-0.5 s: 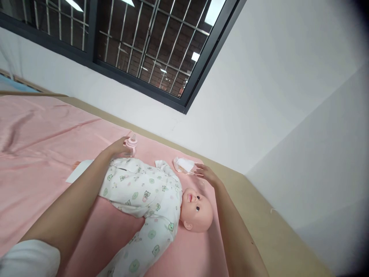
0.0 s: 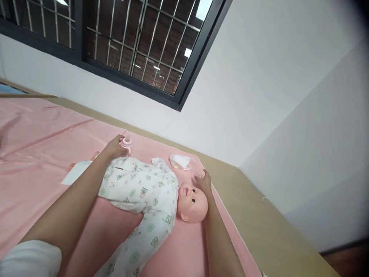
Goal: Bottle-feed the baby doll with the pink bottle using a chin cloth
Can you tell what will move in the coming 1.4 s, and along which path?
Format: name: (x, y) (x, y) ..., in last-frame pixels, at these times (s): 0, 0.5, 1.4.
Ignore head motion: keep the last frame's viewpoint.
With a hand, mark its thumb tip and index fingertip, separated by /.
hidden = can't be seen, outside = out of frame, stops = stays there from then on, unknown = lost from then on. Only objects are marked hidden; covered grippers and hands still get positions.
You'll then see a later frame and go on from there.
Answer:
pink baby bottle: (125, 145) (126, 145) (176, 163)
clear bottle cap: (198, 178) (200, 181) (199, 157)
left hand: (127, 151)/(126, 139) (128, 149)/(127, 140) (179, 172)/(185, 156)
right hand: (196, 176)/(204, 170) (198, 178)/(208, 174) (185, 162)/(194, 139)

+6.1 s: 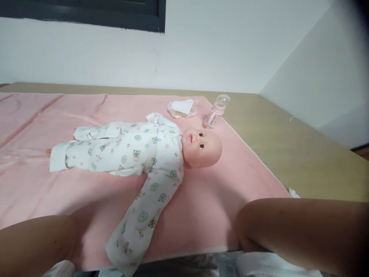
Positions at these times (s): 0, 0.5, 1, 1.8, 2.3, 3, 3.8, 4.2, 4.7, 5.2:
pink baby bottle: (215, 114) (215, 114) (215, 114) (217, 115) (209, 91) (167, 96) (125, 92) (109, 105) (109, 112) (106, 113)
clear bottle cap: (223, 102) (223, 102) (223, 102) (221, 104) (218, 72) (179, 63) (223, 85) (214, 121) stops

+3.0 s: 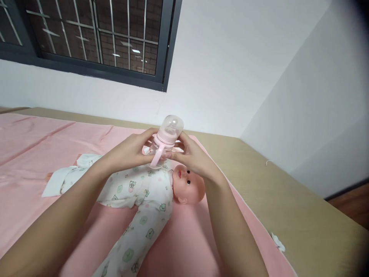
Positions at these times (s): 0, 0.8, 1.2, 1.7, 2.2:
pink baby bottle: (163, 144) (132, 132) (114, 137) (113, 142) (109, 142)
clear bottle cap: (172, 126) (203, 135) (201, 159) stops
left hand: (163, 157)/(167, 136) (135, 141)/(132, 126) (120, 142)/(114, 131) (118, 150)/(112, 136) (109, 143)/(97, 126)
right hand: (162, 153)/(164, 131) (199, 138)/(204, 128) (199, 160)/(203, 153) (200, 155)/(204, 153) (203, 153)/(204, 153)

